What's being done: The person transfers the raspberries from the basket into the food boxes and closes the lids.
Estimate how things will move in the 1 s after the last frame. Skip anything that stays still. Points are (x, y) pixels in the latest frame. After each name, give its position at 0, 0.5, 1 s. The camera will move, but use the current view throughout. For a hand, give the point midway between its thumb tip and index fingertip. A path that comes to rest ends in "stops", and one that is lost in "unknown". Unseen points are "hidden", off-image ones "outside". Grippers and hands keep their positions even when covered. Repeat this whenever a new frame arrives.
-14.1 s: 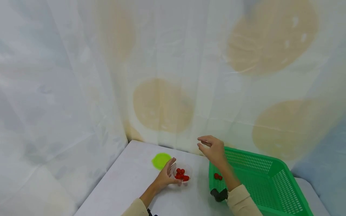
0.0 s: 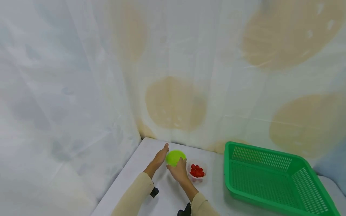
round lime-green lid: (176, 158) (174, 158) (175, 150)
right hand: (175, 161) (172, 160) (179, 152)

